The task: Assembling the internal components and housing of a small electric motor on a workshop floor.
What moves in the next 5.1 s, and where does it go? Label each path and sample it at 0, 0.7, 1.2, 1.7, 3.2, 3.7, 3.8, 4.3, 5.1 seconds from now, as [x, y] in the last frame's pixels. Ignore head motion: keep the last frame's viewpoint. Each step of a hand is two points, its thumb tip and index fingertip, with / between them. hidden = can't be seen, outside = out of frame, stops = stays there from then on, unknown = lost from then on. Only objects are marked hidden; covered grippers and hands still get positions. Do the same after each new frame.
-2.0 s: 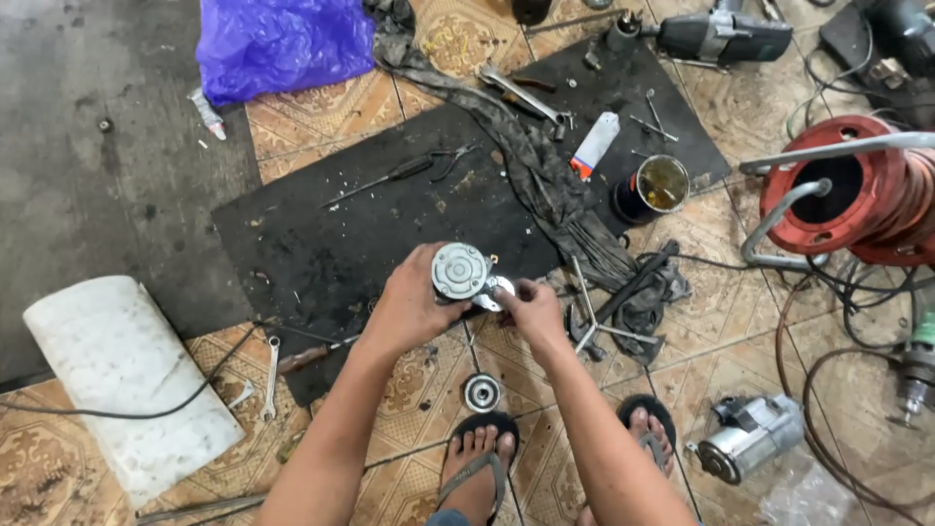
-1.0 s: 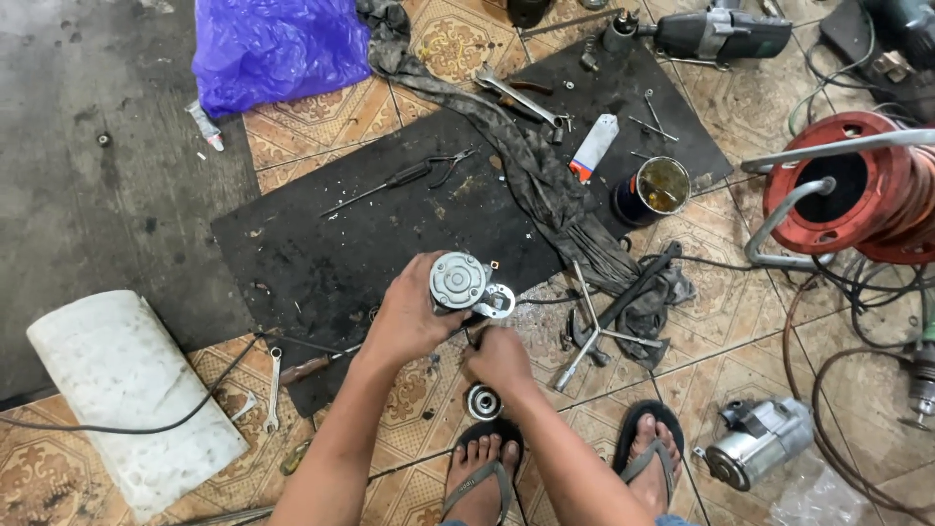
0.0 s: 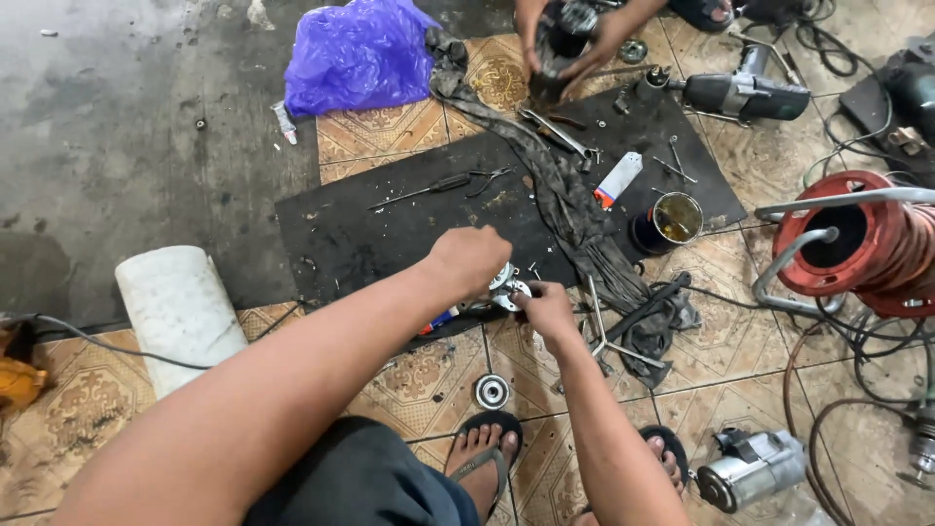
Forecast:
assembled silver starter motor: [501, 283] [503, 282] [509, 280] [481, 232] [366, 207] stops
starter motor with brush holder and black body: [562, 37] [562, 37] [562, 37] [562, 37] [562, 37] [510, 140] [514, 136] [510, 146] [466, 225]
left hand: [477, 284]/[483, 267] [483, 275]/[484, 262] [494, 299]/[495, 236] [476, 253]/[450, 227] [442, 247]/[422, 217] [449, 231]/[441, 218] [438, 231]/[435, 220] [438, 283]/[438, 254] [487, 345]/[449, 279]
right hand: [515, 297]/[518, 293] [519, 292]/[519, 292] [622, 280]/[654, 277] [632, 302]/[648, 311] [507, 228]/[531, 169] [497, 217]/[520, 185] [494, 215]/[517, 189] [505, 264]/[542, 215] [497, 334]/[507, 283]

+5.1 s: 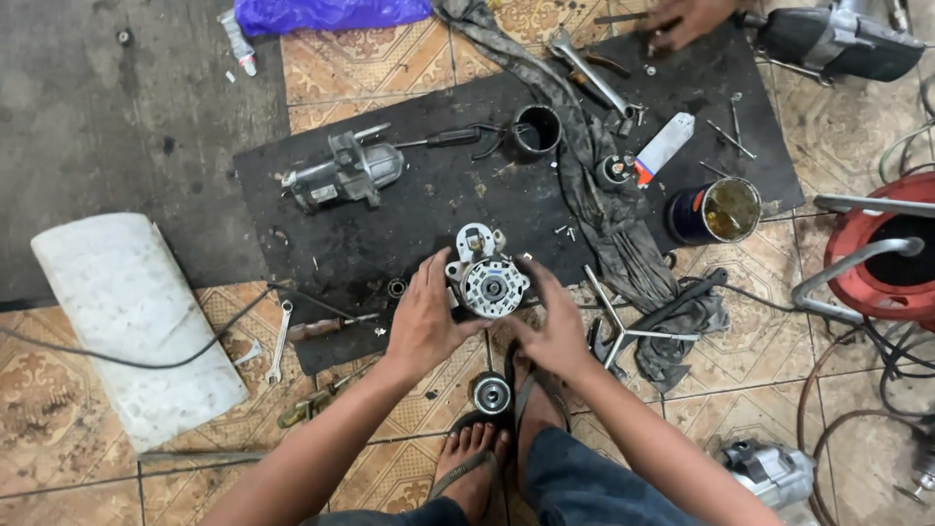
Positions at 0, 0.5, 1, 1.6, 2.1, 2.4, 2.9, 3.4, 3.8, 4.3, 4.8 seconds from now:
starter motor with brush holder and black body: [488, 281] [499, 266] [492, 265] [498, 259] [492, 256] [497, 259] [491, 262] [494, 264] [495, 267] [496, 270] [493, 260]
round silver motor end cap: outside outside outside outside outside outside outside outside outside [646, 180] [641, 199]
left hand: [486, 327]/[449, 246] [496, 314]/[478, 205] [494, 309]/[476, 237] [488, 304]/[487, 232] [498, 301]/[495, 227] [495, 306]/[500, 232] [495, 310]/[496, 236] [497, 312]/[500, 236] [494, 314]/[499, 238] [498, 314]/[500, 239] [495, 300]/[498, 224]
right hand: [499, 317]/[519, 261] [522, 326]/[526, 296] [555, 306]/[559, 301] [673, 155]/[674, 146] [542, 236]/[534, 223] [661, 164]/[669, 144] [583, 159]/[588, 130] [585, 164]/[590, 145] [551, 215]/[551, 185] [649, 204]/[663, 173] [638, 226]/[637, 208]

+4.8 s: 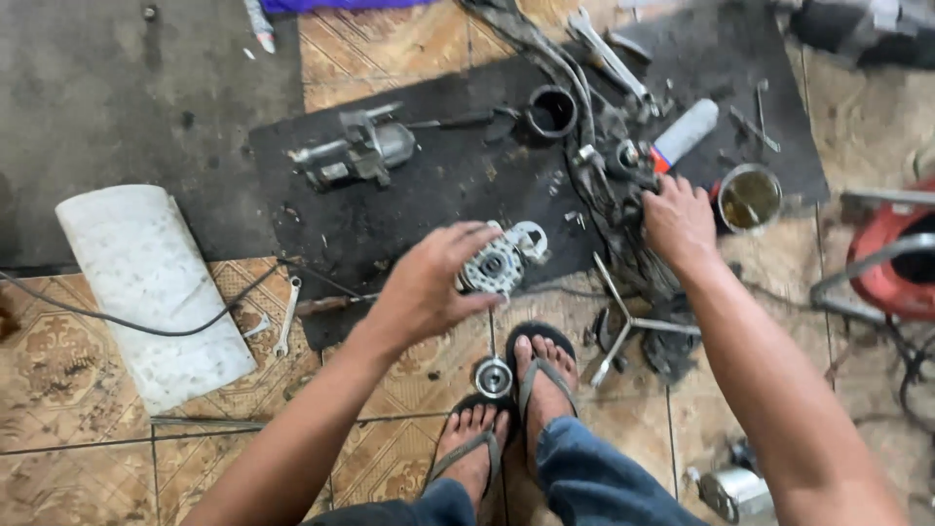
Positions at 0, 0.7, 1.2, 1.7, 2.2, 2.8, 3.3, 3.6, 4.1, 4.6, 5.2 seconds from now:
round steel pinion clutch gear: [494, 378] [494, 378] [448, 339] [403, 201] stops
round silver motor end cap: [656, 200] [639, 238] [639, 291] [625, 243] [537, 242] [596, 221] [532, 331] [451, 284] [420, 264] [412, 246] [447, 250]
long thin steel bolt: [755, 130] [755, 130] [755, 130] [755, 130] [755, 130] [755, 130] [755, 130] [755, 130] [751, 122] [748, 117] [809, 182]
left hand: [495, 305]/[500, 228] [465, 398]/[457, 349] [463, 362]/[446, 333] [415, 230]/[392, 190] [488, 269]/[483, 216] [497, 302]/[477, 233] [517, 277]/[577, 309] [416, 235]/[484, 247] [381, 214]/[448, 227] [379, 205]/[438, 216] [410, 205]/[473, 211]
right hand: [654, 225]/[654, 206] [664, 239]/[662, 223] [665, 281]/[653, 267] [651, 246]/[641, 230] [531, 298]/[557, 235] [620, 225]/[622, 195] [607, 269]/[589, 233] [630, 218]/[632, 211] [724, 117]/[725, 108] [771, 159]/[776, 152] [826, 197]/[826, 191]

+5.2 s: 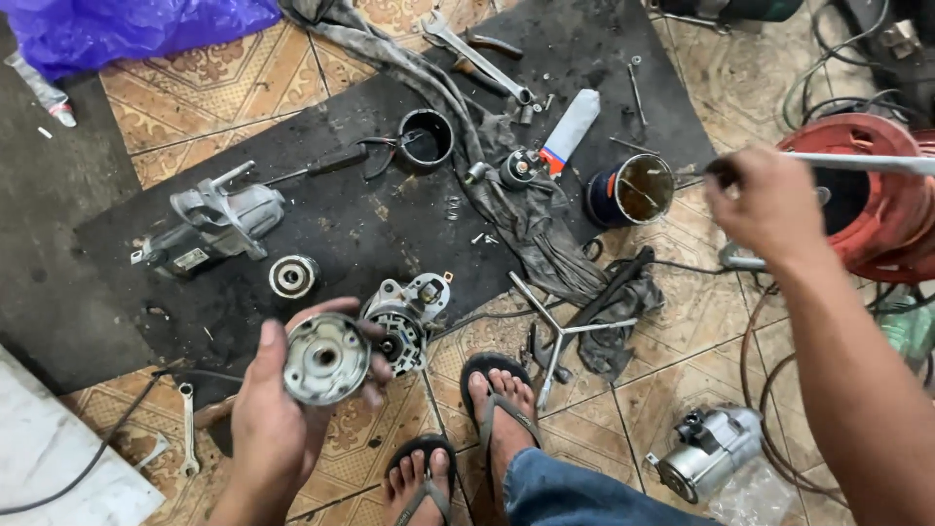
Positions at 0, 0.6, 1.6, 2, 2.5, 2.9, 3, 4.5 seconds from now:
round silver motor end cap: [326, 358] [366, 344] [438, 333] [377, 382] [378, 376] [392, 371] [374, 376] [365, 376]
long thin steel bolt: [692, 178] [659, 180] [511, 364] [420, 407] [408, 404] hidden hidden [698, 180]
left hand: [267, 318]/[351, 298] [307, 307]/[389, 285] [388, 305]/[455, 275] [330, 367]/[382, 314] [342, 360]/[386, 307] [357, 355]/[399, 306] [328, 359]/[382, 308] [319, 361]/[378, 313]
right hand: [713, 180]/[712, 173] [671, 186]/[681, 178] [596, 324]/[598, 313] [514, 358]/[506, 351] [482, 362]/[479, 351] [567, 319]/[553, 307] [736, 207]/[736, 203] [748, 174]/[743, 173]

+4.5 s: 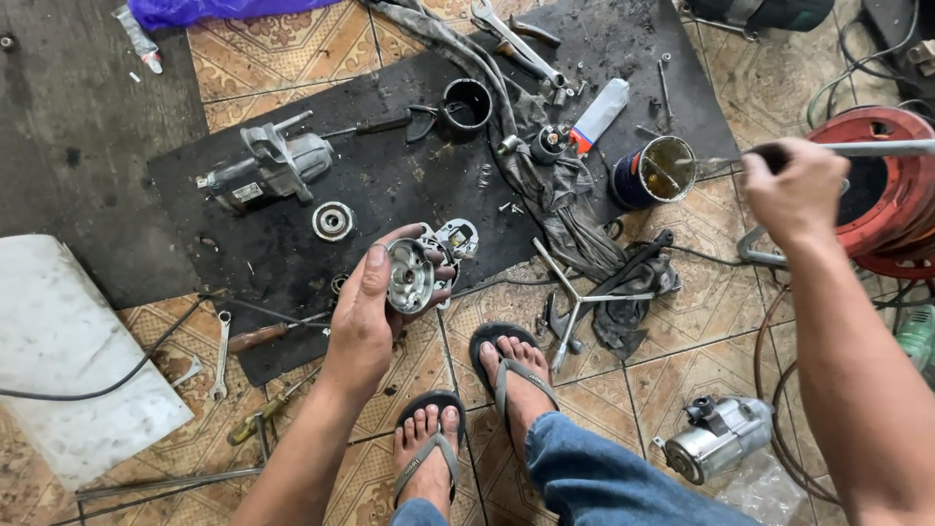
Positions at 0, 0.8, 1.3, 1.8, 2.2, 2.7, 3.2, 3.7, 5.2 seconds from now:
starter motor with brush holder and black body: [446, 251] [446, 251] [446, 251] [446, 251] [446, 251] [446, 251] [446, 251] [428, 263] [424, 254]
round silver motor end cap: [408, 276] [424, 269] [421, 266] [427, 267] [416, 260] [347, 237] [375, 250] [435, 264] [430, 254]
long thin steel bolt: [711, 161] [409, 310] [376, 314] [366, 333] [425, 294] [509, 242] [502, 245] stops
left hand: [373, 249]/[422, 229] [398, 271]/[425, 212] [399, 271]/[421, 214] [404, 268]/[423, 218] [388, 262]/[408, 210] [351, 245]/[337, 200] [391, 264]/[367, 210] [418, 299]/[453, 208] [445, 288]/[410, 224]
right hand: [759, 159]/[754, 159] [538, 243]/[540, 245] [510, 248]/[514, 250] [505, 260]/[502, 264] [535, 245]/[533, 250] [534, 271]/[537, 260] [528, 285]/[533, 276] [541, 273]/[542, 264] [532, 267]/[530, 259]

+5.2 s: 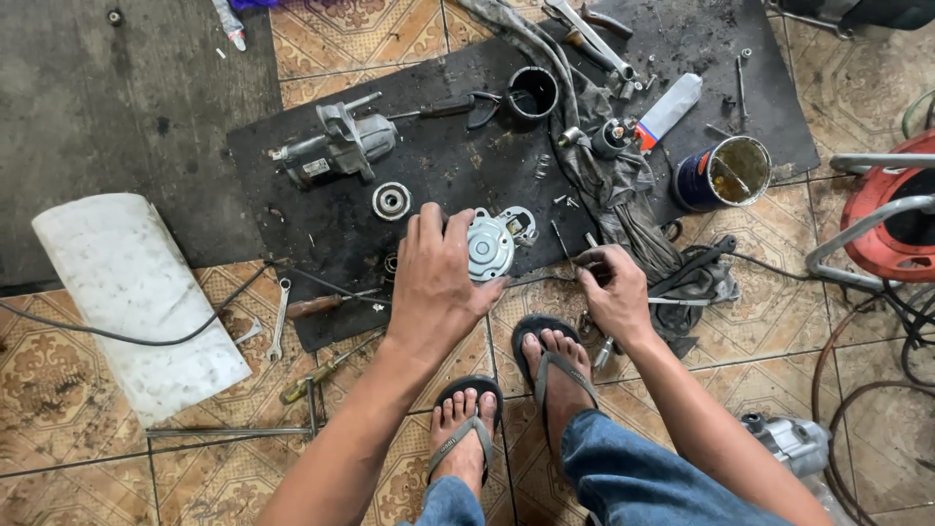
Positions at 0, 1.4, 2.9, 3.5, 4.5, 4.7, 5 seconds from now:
starter motor with brush holder and black body: [492, 244] [465, 264] [490, 244] [483, 246] stops
round silver motor end cap: [486, 247] [471, 261] [484, 243] [483, 243] [487, 242] stops
long thin steel bolt: [562, 244] [562, 244] hidden [587, 233] [508, 266] stops
left hand: [498, 282]/[470, 215] [509, 286]/[473, 253] [513, 276]/[484, 209] stops
right hand: [582, 270]/[580, 262] [459, 174]/[484, 229] [689, 275]/[691, 272] [599, 236]/[602, 222] [503, 277]/[505, 262] [503, 290]/[499, 261] [516, 280]/[507, 266]

